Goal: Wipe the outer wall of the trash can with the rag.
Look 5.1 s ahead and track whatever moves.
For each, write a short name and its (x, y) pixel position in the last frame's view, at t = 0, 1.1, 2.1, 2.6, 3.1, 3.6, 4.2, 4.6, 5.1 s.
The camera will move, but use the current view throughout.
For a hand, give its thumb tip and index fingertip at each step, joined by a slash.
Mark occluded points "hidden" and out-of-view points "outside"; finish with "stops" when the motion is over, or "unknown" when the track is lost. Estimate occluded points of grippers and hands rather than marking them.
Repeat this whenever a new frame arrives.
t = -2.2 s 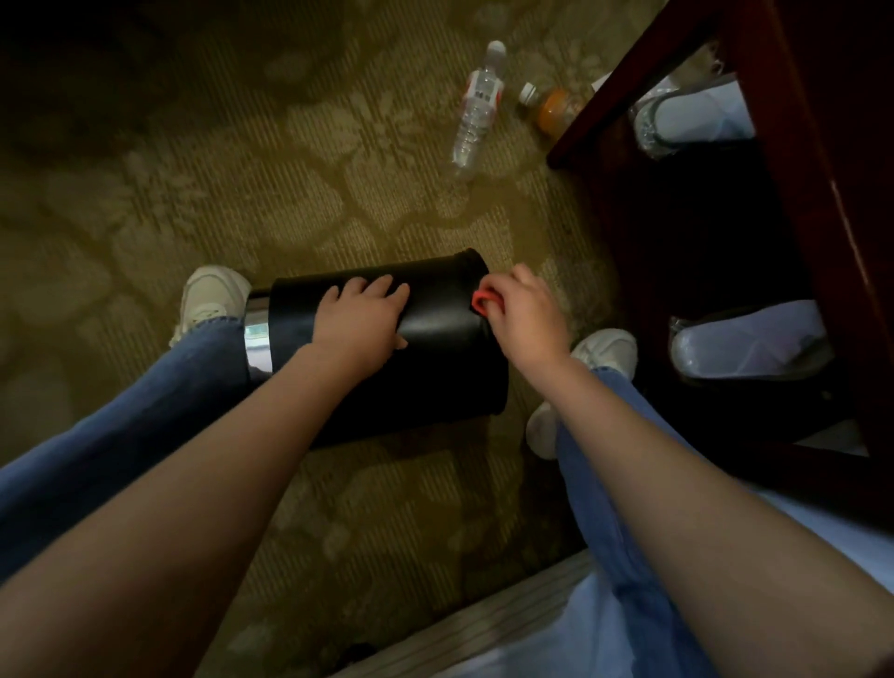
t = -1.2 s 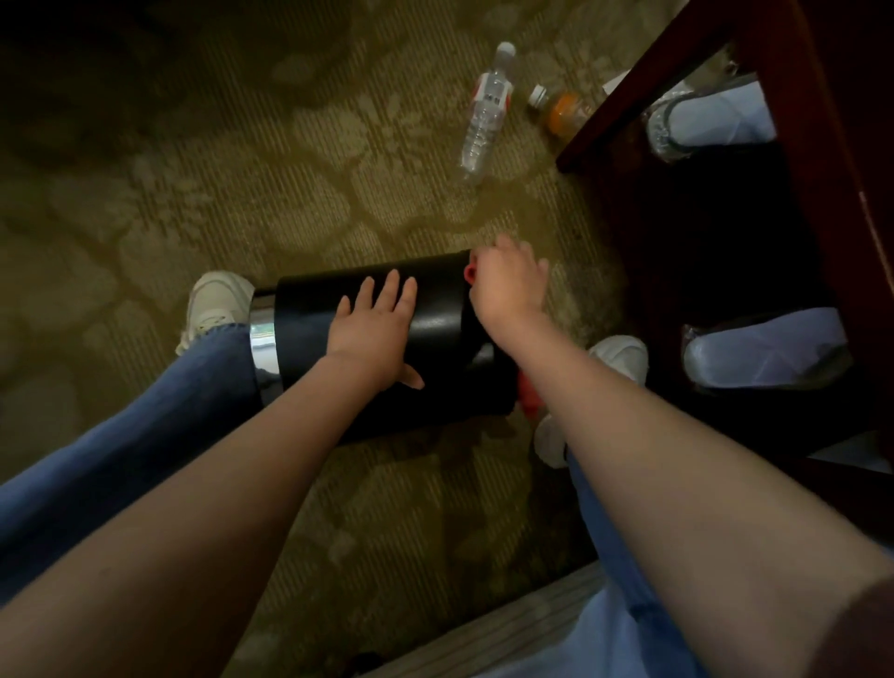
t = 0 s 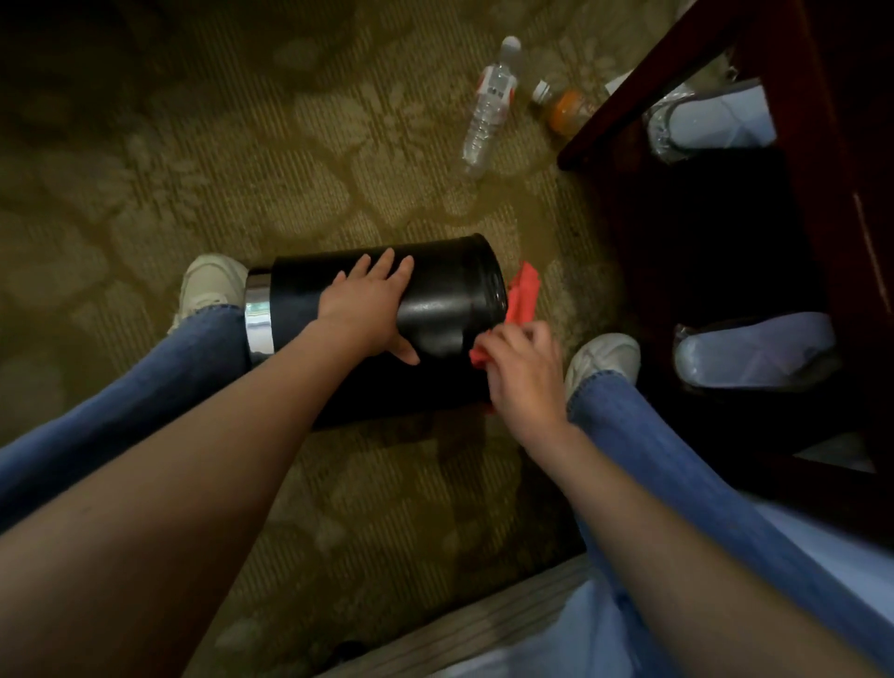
black trash can with chrome rim: (374, 333) (379, 333) (384, 342) (385, 344) (382, 348) (390, 348) (392, 363) stops
red rag: (514, 315) (482, 314) (461, 258) (472, 274) (486, 274) (520, 271) (522, 250) (515, 255) (515, 246)
left hand: (413, 359)/(407, 249) (414, 362)/(407, 252) (419, 382)/(413, 274) (420, 389)/(413, 283) (422, 396)/(414, 291) (436, 384)/(415, 290) (489, 284)/(471, 289) (427, 182)/(427, 191) (529, 242)/(521, 233)
right hand: (490, 356)/(478, 341) (492, 316)/(483, 303) (471, 250)/(470, 242) (481, 268)/(480, 258) (466, 327)/(449, 313) (533, 258)/(525, 245) (574, 203)/(555, 198) (562, 233)/(536, 242) (547, 205)/(523, 190)

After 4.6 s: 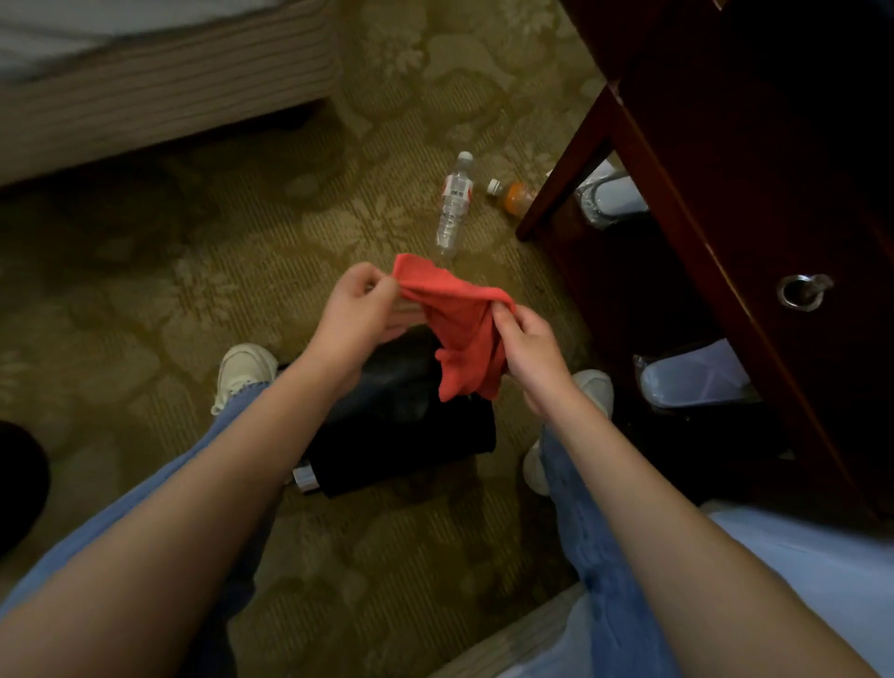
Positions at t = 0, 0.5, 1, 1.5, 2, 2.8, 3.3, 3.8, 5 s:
black trash can with chrome rim: (387, 412) (387, 412) (387, 412) (387, 412) (387, 412) (393, 432) (395, 441) (394, 428) (389, 361)
red rag: (461, 319) (460, 312) (454, 327) (454, 296) (528, 254) (480, 391) (482, 415) (492, 445) (484, 377)
left hand: (394, 279)/(393, 286) (467, 309)/(465, 303) (437, 305)/(415, 320) (421, 258)/(430, 256) (451, 299)/(445, 301) (415, 407)/(395, 373) (327, 402)/(299, 405) (347, 376)/(306, 368) (410, 394)/(396, 308)
right hand: (494, 300)/(478, 308) (477, 283)/(459, 276) (485, 292)/(488, 284) (482, 275)/(483, 270) (560, 224)/(543, 214) (481, 382)/(476, 370) (470, 400)/(493, 396) (470, 408)/(485, 417) (476, 377)/(496, 346)

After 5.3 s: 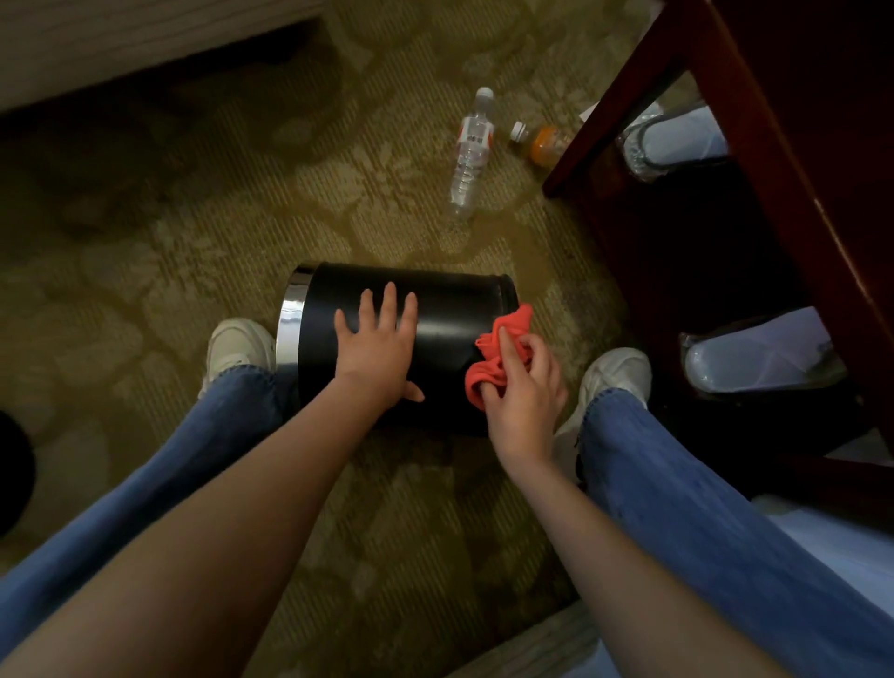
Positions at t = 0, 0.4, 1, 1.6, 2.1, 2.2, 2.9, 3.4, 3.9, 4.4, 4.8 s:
red rag: (497, 355) (491, 319) (496, 329) (500, 384) (500, 359) (499, 352) (497, 344) (495, 316) (488, 333) (491, 336) (487, 327)
right hand: (482, 384)/(502, 328) (495, 292)/(504, 273) (494, 332)/(514, 295) (497, 392)/(526, 352) (502, 354)/(528, 330) (502, 341)/(526, 317) (493, 360)/(516, 314) (490, 317)/(505, 285) (492, 289)/(508, 271) (488, 346)/(507, 301) (489, 302)/(508, 273)

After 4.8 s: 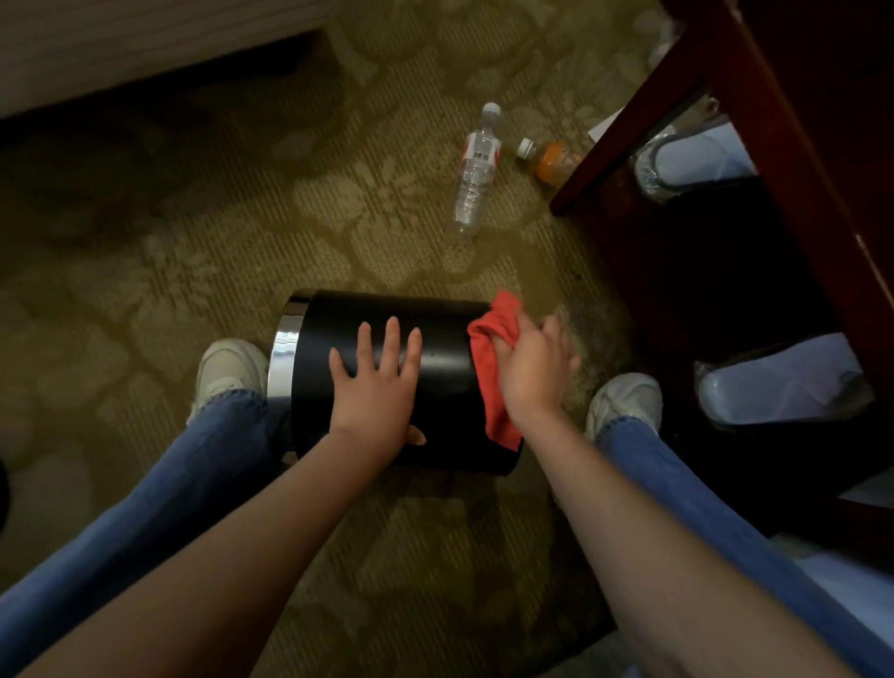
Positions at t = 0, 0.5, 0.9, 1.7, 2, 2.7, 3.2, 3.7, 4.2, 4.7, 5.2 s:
black trash can with chrome rim: (400, 382) (400, 385) (394, 388) (401, 389) (403, 387) (399, 388) (399, 396) (394, 415) (395, 416) (395, 419) (399, 413)
red rag: (494, 356) (493, 356) (496, 375) (488, 362) (423, 341) (415, 327) (482, 360) (485, 383) (569, 341) (497, 368) (493, 342)
left hand: (424, 427)/(411, 320) (427, 436)/(411, 329) (427, 440)/(412, 332) (352, 403)/(347, 305) (341, 407)/(329, 309) (342, 412)/(329, 312) (342, 426)/(331, 329) (393, 464)/(412, 358) (388, 466)/(412, 362) (390, 465)/(406, 369) (387, 445)/(403, 363)
right hand: (497, 331)/(517, 299) (497, 310)/(514, 305) (495, 382)/(523, 334) (480, 397)/(485, 346) (395, 387)/(393, 338) (380, 376)/(382, 343) (483, 358)/(489, 326) (493, 394)/(503, 358) (592, 347)/(619, 308) (471, 413)/(495, 364) (487, 361)/(491, 337)

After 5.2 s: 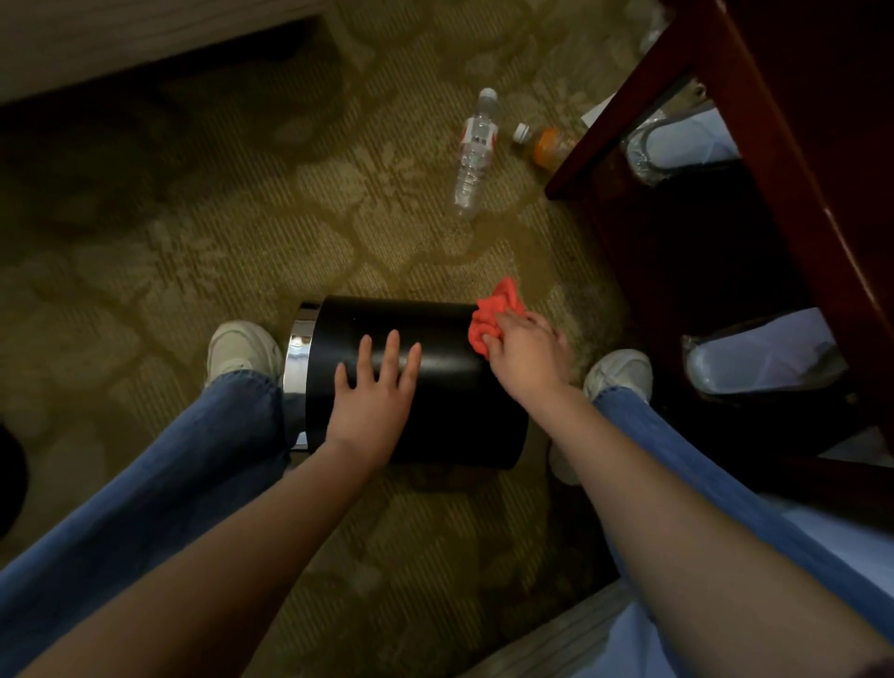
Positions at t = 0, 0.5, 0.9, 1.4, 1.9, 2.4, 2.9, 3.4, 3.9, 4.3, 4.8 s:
red rag: (494, 317) (486, 317) (474, 312) (427, 315) (373, 304) (352, 293) (323, 319) (358, 296) (357, 298) (343, 307) (329, 322)
left hand: (398, 413)/(411, 337) (398, 417)/(410, 345) (401, 421)/(412, 347) (397, 411)/(409, 349) (396, 408)/(410, 375) (399, 405)/(415, 348) (391, 400)/(400, 369) (350, 436)/(374, 377) (351, 425)/(370, 385) (353, 463)/(365, 410) (357, 484)/(365, 409)
right hand: (490, 334)/(493, 313) (485, 339)/(494, 340) (477, 312)/(475, 299) (394, 337)/(398, 320) (361, 315)/(359, 302) (348, 292)/(347, 290) (334, 352)/(308, 328) (355, 297)/(350, 277) (356, 296)/(348, 274) (341, 316)/(329, 292) (361, 365)/(341, 347)

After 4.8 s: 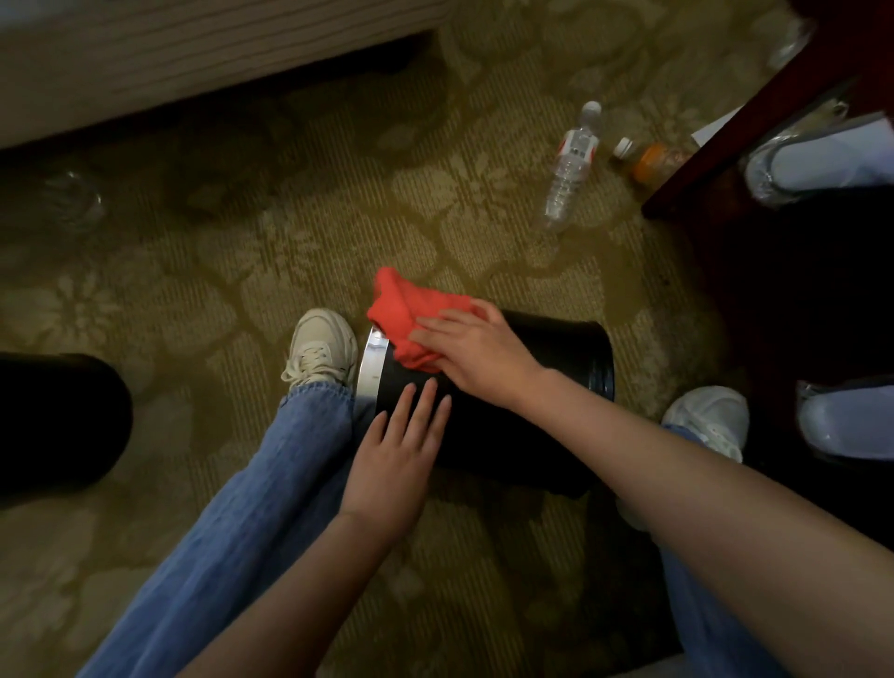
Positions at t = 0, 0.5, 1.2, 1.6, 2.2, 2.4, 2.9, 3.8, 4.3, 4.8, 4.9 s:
black trash can with chrome rim: (485, 397) (481, 394) (482, 400) (480, 398) (477, 419) (477, 415) (476, 423) (480, 428) (479, 397) (476, 409) (476, 409)
red rag: (412, 316) (506, 312) (511, 315) (596, 318) (567, 355) (574, 366) (585, 354) (614, 384) (613, 384) (596, 404) (584, 391)
left hand: (418, 483)/(434, 409) (417, 490)/(434, 408) (485, 402)/(490, 339) (483, 399)/(499, 329) (453, 493)/(463, 401) (476, 451)/(486, 367) (456, 506)/(463, 415) (388, 338)/(368, 343) (426, 380)/(369, 347) (495, 450)/(506, 352) (496, 447)/(507, 349)
right hand: (437, 363)/(419, 343) (498, 331)/(486, 312) (539, 321)/(527, 292) (576, 361)/(565, 336) (562, 358)/(570, 338) (528, 446)/(530, 409) (588, 357)/(589, 339) (607, 381)/(613, 370) (596, 389)/(604, 375) (586, 434)/(595, 397) (583, 408)/(588, 377)

